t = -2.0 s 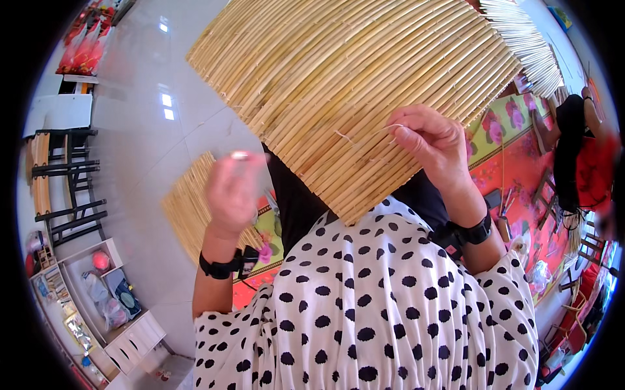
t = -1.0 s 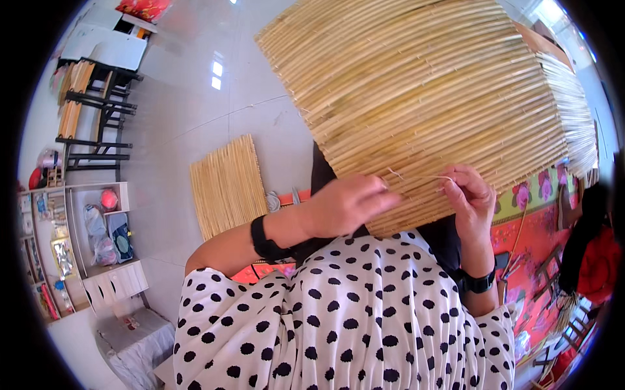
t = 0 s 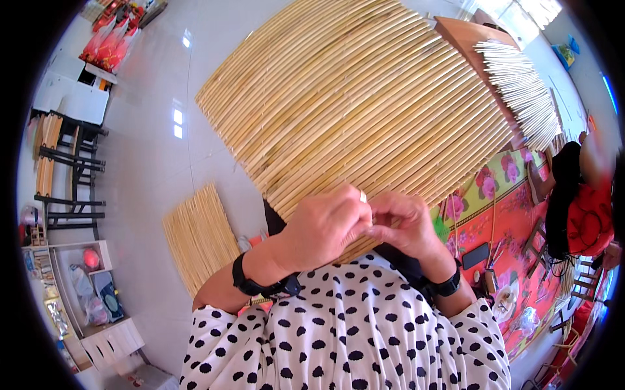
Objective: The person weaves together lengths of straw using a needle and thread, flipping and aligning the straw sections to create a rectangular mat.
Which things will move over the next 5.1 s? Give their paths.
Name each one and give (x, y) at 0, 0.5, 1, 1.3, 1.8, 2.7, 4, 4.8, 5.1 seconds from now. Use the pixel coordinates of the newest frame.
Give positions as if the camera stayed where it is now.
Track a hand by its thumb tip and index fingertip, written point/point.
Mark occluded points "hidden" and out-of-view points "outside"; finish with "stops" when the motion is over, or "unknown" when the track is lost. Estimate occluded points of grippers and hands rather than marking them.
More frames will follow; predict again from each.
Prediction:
large rectangular stitched straw mat: (347, 117) (347, 117) (347, 117) (347, 117) (347, 117) (347, 117) (371, 107) outside (422, 39)
short piece of white thread: (372, 201) (373, 205) (319, 186) (289, 176) (247, 162) (246, 155) stops
left hand: (371, 222)/(363, 217) (371, 224)/(385, 222) (390, 227)/(395, 230) (399, 226)/(398, 222) (210, 168)/(209, 167) (233, 262)/(230, 264) (215, 115)/(235, 107) (109, 125)/(122, 97) (296, 140)/(302, 80)
right hand: (366, 230)/(367, 213) (387, 214)/(382, 213) (396, 213)/(391, 210) (407, 207)/(404, 203) (442, 192)/(437, 192) (421, 200)/(422, 201) (474, 158)/(462, 149) (483, 151)/(481, 140) (505, 162)/(475, 145)

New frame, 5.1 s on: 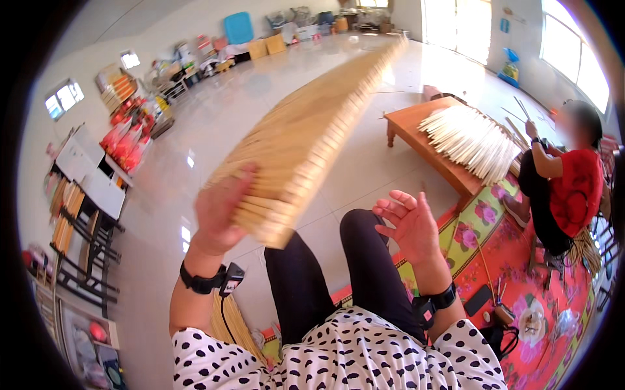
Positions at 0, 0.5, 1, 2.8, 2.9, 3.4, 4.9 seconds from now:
large rectangular stitched straw mat: (298, 141) (321, 220) (336, 230) (325, 238) stops
left hand: (254, 206)/(250, 174) (314, 278)/(320, 268) (231, 231)/(225, 224) (250, 281)/(259, 281) (250, 280)/(258, 280) (260, 278)/(256, 284) (265, 276)/(257, 268)
right hand: (422, 193)/(393, 193) (388, 225)/(375, 219) (426, 233)/(411, 219) (442, 223)/(443, 229) stops

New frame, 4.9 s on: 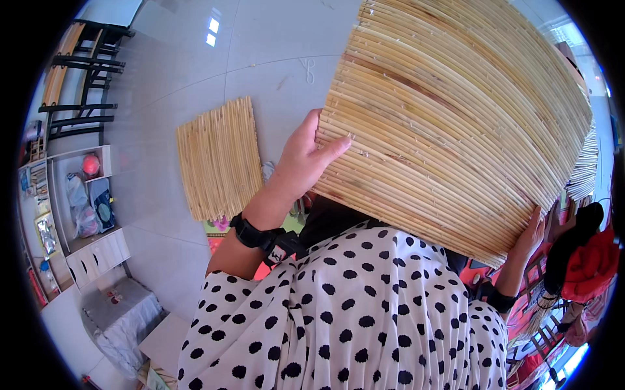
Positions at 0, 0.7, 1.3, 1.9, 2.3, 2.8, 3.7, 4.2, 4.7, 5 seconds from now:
large rectangular stitched straw mat: (457, 122) (457, 121) (461, 121) (461, 123) (460, 122) (460, 120) (465, 127) (476, 137) (477, 127) (476, 128)
left hand: (355, 141)/(339, 115) (347, 136)/(339, 126) (353, 134)/(344, 125) (321, 126)/(340, 126) (335, 137)/(341, 133) (342, 134)/(341, 134) (298, 106)/(294, 99) (301, 94)/(300, 90) (286, 89)/(285, 85) (285, 90)/(284, 86)
right hand: (539, 208)/(533, 204) (539, 208)/(533, 203) (539, 209)/(534, 203) (540, 213)/(533, 207) (540, 213)/(533, 207) (541, 213)/(534, 207) (535, 226)/(524, 217) (515, 230)/(517, 223) (517, 227)/(516, 226) (519, 228)/(522, 227)

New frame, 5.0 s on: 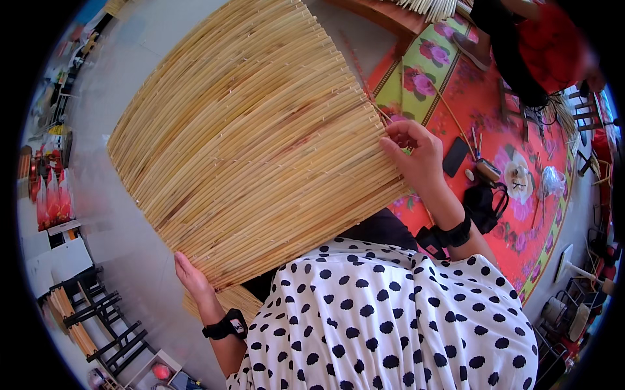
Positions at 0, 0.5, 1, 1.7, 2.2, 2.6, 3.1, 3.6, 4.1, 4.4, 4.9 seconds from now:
large rectangular stitched straw mat: (254, 146) (255, 145) (237, 144) (247, 142) (238, 141) (241, 140) (235, 145) (235, 148) (243, 143) (241, 150) (230, 149)
left hand: (175, 253)/(180, 245) (175, 254)/(181, 246) (180, 254)/(189, 245) (185, 252)/(193, 246) (189, 249)/(185, 245) (159, 159)/(133, 130) (224, 28)/(221, 30) (222, 21)/(217, 29) (143, 32)/(141, 40) (66, 172)/(54, 172) (105, 145)/(103, 152)
right hand: (387, 137)/(391, 131) (390, 135)/(396, 133) (387, 137)/(393, 137) (403, 105)/(404, 108) (368, 108)/(357, 108) (351, 119)/(349, 106) (343, 128)/(348, 107) (345, 127)/(349, 110) (349, 123)/(351, 107) (351, 123)/(351, 106) (356, 118)/(355, 104)

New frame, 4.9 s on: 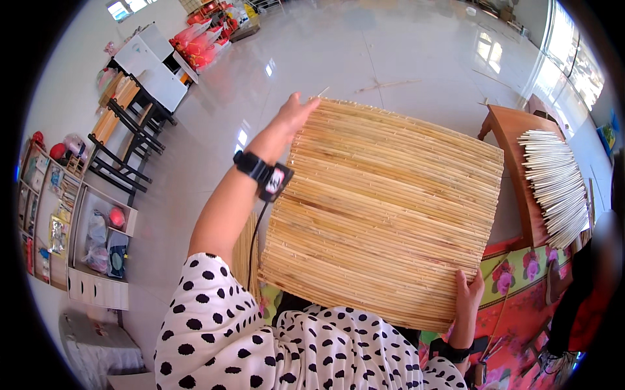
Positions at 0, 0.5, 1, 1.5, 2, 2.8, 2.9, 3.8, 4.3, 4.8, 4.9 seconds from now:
left hand: (318, 99)/(304, 94) (317, 94)/(321, 105) (296, 142)/(300, 150) (279, 204)/(290, 207) (271, 213)/(282, 218) (267, 227)/(279, 233) (266, 228)/(279, 233) (266, 227)/(279, 230) (266, 227)/(279, 231) (271, 229)/(275, 227) (272, 225)/(275, 221)
right hand: (460, 271)/(465, 262) (462, 270)/(466, 263) (466, 266)/(467, 261) (472, 264)/(468, 262) (475, 265)/(465, 261) (461, 289)/(461, 287) (460, 288)/(460, 289) (480, 253)/(466, 253) (484, 251)/(467, 254) (496, 219)/(481, 219) (497, 209)/(483, 210)

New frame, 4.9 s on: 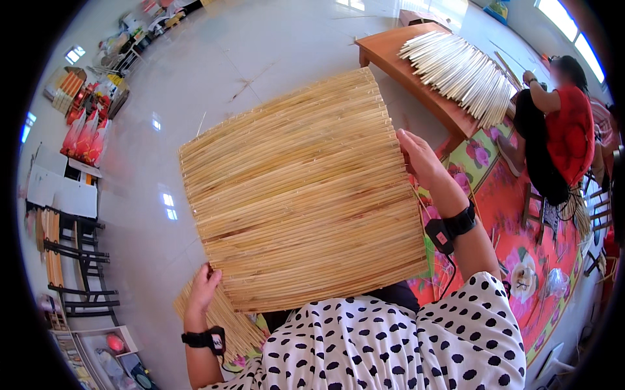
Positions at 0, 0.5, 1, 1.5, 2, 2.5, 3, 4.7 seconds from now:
large rectangular stitched straw mat: (305, 197) (301, 198) (305, 197) (303, 197) (306, 197) (304, 197) (291, 132) (262, 197)
left hand: (215, 268)/(218, 262) (190, 198)/(209, 198) (198, 192)/(214, 190) (186, 196)/(202, 198) (187, 196)/(203, 198) (188, 197)/(204, 198) (139, 152)/(154, 146) (235, 170)/(234, 172)
right hand: (401, 129)/(388, 139) (399, 113)/(385, 122) (395, 118)/(383, 124) (400, 116)/(390, 122) (393, 119)/(396, 119) (395, 132)/(389, 141) (428, 147)/(416, 119) (276, 210)/(282, 202)

